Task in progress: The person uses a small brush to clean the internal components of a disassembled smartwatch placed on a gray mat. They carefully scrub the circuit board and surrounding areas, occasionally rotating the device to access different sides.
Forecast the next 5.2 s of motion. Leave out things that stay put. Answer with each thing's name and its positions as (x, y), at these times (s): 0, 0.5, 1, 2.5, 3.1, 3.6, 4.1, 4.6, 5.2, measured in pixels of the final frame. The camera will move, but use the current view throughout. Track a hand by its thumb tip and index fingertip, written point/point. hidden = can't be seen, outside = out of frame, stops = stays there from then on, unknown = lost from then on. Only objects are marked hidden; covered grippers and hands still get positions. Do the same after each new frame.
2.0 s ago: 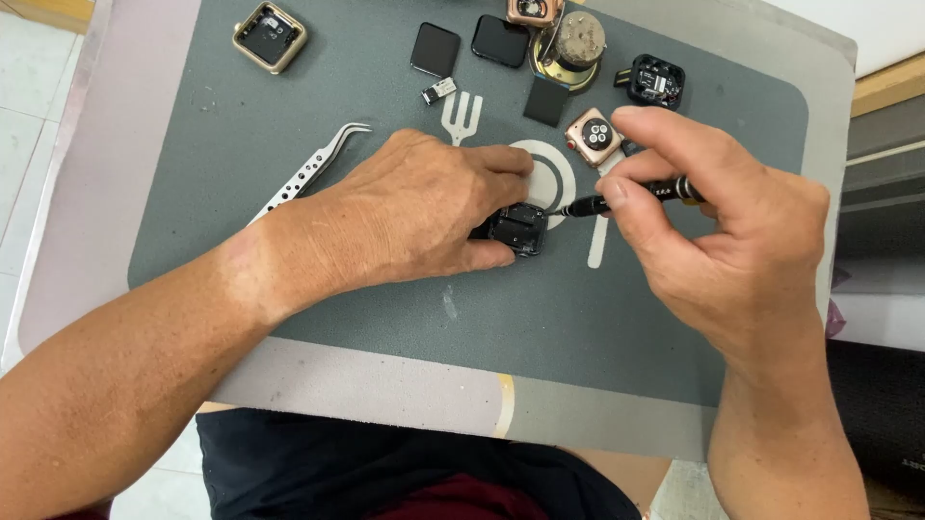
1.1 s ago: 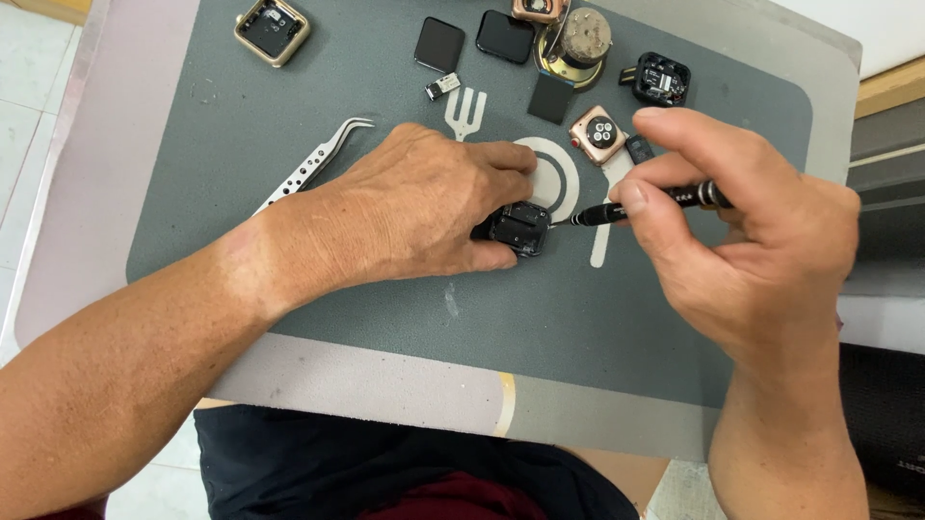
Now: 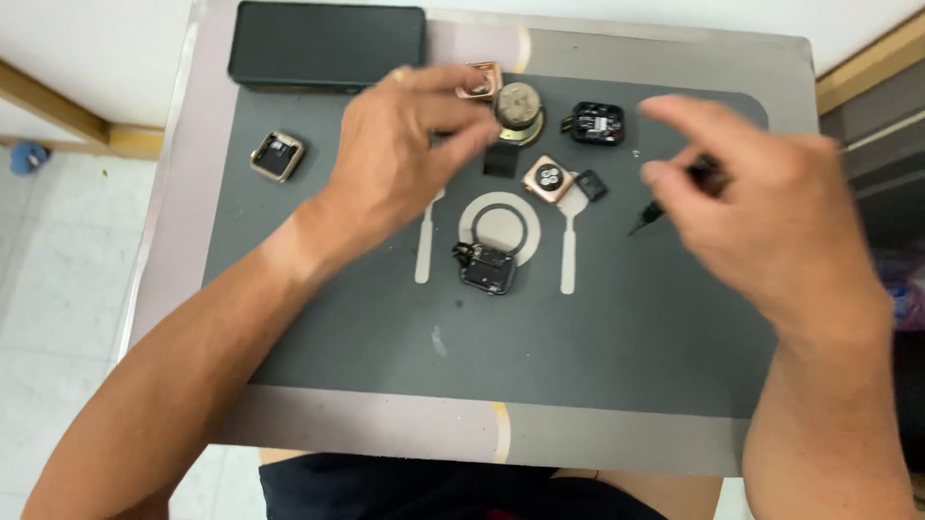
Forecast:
black precision screwdriver: (676, 195) (673, 188) (660, 183) (535, 263) (514, 271) (490, 250) (468, 232) (481, 234) (491, 236)
opened black smartwatch body: (488, 269) (488, 269) (488, 269) (488, 265) (487, 267) (471, 250) stops
left hand: (494, 125)/(496, 130) (526, 84)/(535, 89) (469, 295)/(495, 214) (490, 297)/(483, 234) (488, 294)/(494, 241) (473, 265)/(476, 222) (474, 256)/(473, 220) (473, 264)/(477, 220) (478, 264)/(490, 194)
right hand: (655, 171)/(647, 109) (652, 189)/(638, 107) (630, 175)/(643, 97) (523, 229)/(519, 201) (526, 254)/(490, 232) (488, 230)/(541, 262) (479, 234)/(494, 248) (497, 241)/(427, 219) (493, 246)/(408, 225)

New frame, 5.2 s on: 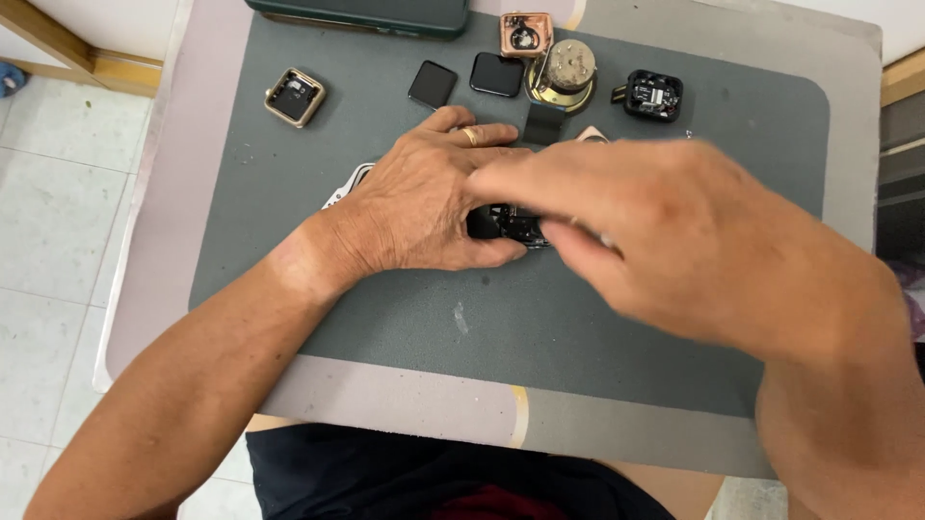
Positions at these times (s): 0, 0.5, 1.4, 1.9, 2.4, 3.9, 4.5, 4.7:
black precision screwdriver: (555, 213) (561, 215) hidden hidden (552, 212) (569, 218) (563, 209) (582, 198)
left hand: (517, 242)/(541, 167) (514, 240)/(528, 200) (524, 250)/(542, 199) (527, 251)/(538, 200) (519, 253)/(550, 196) (519, 245)/(545, 193) (524, 240)/(555, 187) (523, 245)/(551, 186)
right hand: (559, 226)/(469, 192) (541, 215)/(519, 182) (566, 235)/(504, 222) (531, 219)/(560, 248) (557, 216)/(489, 182) (577, 221)/(476, 155) (568, 213)/(477, 154) (552, 187)/(511, 159)

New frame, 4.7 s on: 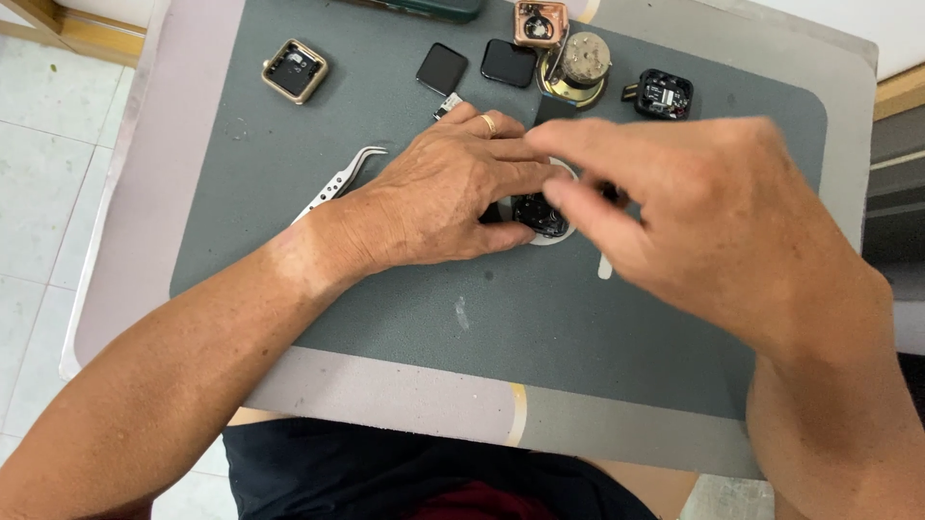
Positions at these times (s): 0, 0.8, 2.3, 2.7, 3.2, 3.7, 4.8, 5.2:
black precision screwdriver: (604, 192) (597, 194) (599, 203) (606, 197) (579, 207) (588, 204) (601, 193) (608, 190)
left hand: (529, 238)/(562, 179) (532, 228)/(589, 162) (533, 231)/(580, 149) (533, 227)/(571, 150) (536, 229)/(550, 170) (531, 225)/(549, 170) (527, 231)/(567, 154) (529, 229)/(576, 148)
right hand: (573, 179)/(533, 147) (573, 183)/(529, 125) (587, 201)/(614, 220) (585, 166)/(656, 228) (587, 208)/(491, 163) (567, 203)/(519, 159) (570, 192)/(536, 159) (582, 180)/(547, 158)

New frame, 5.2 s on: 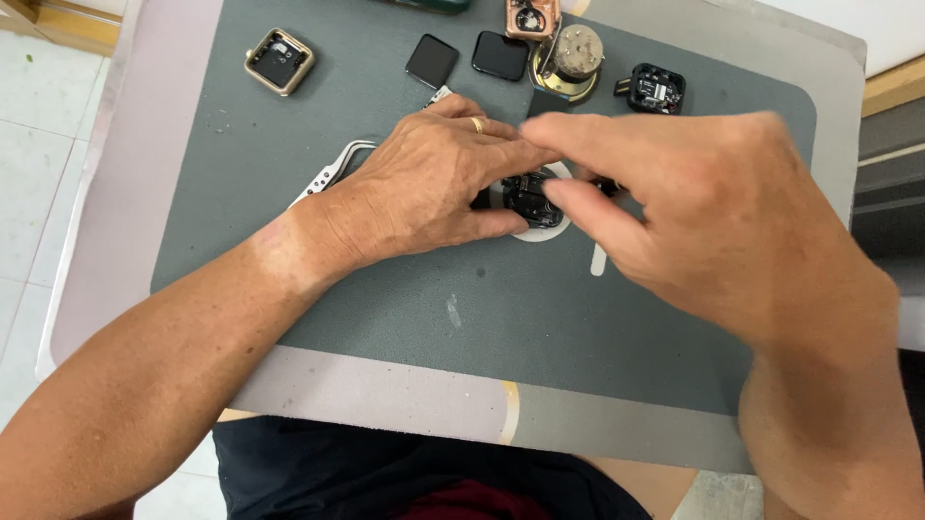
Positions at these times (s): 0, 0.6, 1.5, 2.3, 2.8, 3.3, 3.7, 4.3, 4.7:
black precision screwdriver: (600, 186) (600, 185) (583, 194) (596, 177) (587, 186) (599, 178) (593, 183) (582, 175) (568, 194)
left hand: (520, 226)/(567, 144) (518, 228)/(563, 152) (512, 222)/(523, 166) (509, 218)/(555, 133) (510, 218)/(557, 134) (511, 219)/(564, 127) (512, 223)/(568, 120) (511, 216)/(550, 142) (514, 218)/(510, 166)
right hand: (574, 176)/(539, 154) (569, 166)/(558, 163) (592, 197)/(510, 131) (571, 165)/(529, 112) (595, 191)/(520, 88) (577, 195)/(549, 94) (596, 198)/(557, 66) (575, 174)/(517, 122) (572, 197)/(491, 139)

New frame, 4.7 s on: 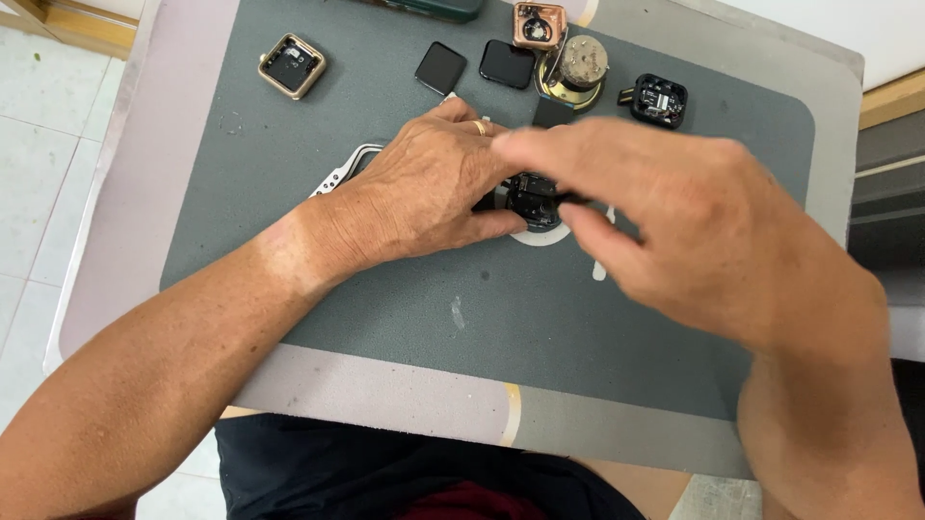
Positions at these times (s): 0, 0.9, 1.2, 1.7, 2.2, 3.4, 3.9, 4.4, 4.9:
black precision screwdriver: (575, 198) (588, 197) (581, 193) (589, 185) (583, 197) (572, 198) (598, 186) (566, 215) (588, 197)
left hand: (519, 222)/(516, 170) (519, 226)/(560, 148) (518, 225)/(536, 160) (514, 225)/(533, 152) (516, 220)/(555, 157) (513, 225)/(532, 161) (514, 225)/(561, 140) (517, 222)/(562, 132) (515, 234)/(546, 157)
right hand: (579, 201)/(502, 143) (557, 196)/(511, 150) (574, 189)/(514, 135) (580, 183)/(515, 128) (566, 187)/(508, 159) (587, 199)/(506, 129) (567, 174)/(538, 154) (576, 210)/(495, 177) (573, 187)/(514, 140)

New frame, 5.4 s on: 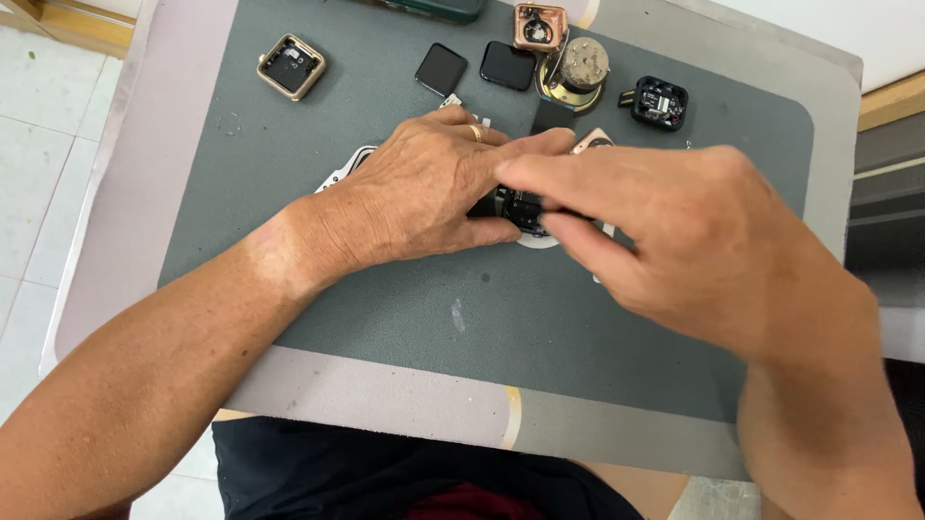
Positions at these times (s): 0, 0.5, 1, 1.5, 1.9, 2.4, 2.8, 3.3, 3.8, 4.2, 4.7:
black precision screwdriver: (569, 211) (594, 193) (557, 216) (591, 200) (599, 190) (571, 207) (584, 206) (569, 215) (554, 212) (558, 210) (563, 209)
left hand: (507, 234)/(562, 134) (514, 234)/(546, 149) (505, 231)/(561, 137) (510, 231)/(547, 157) (509, 231)/(559, 149) (512, 222)/(549, 164) (510, 231)/(547, 162) (512, 229)/(516, 178) (511, 220)/(493, 185) (508, 232)/(548, 154) (514, 221)/(513, 181)
right hand: (566, 210)/(505, 172) (569, 191)/(525, 145) (563, 201)/(498, 179) (566, 199)/(529, 154) (568, 190)/(533, 129) (569, 206)/(505, 170) (554, 193)/(517, 171) (581, 209)/(482, 163) (537, 219)/(490, 152) (566, 167)/(524, 146) (578, 216)/(497, 147)

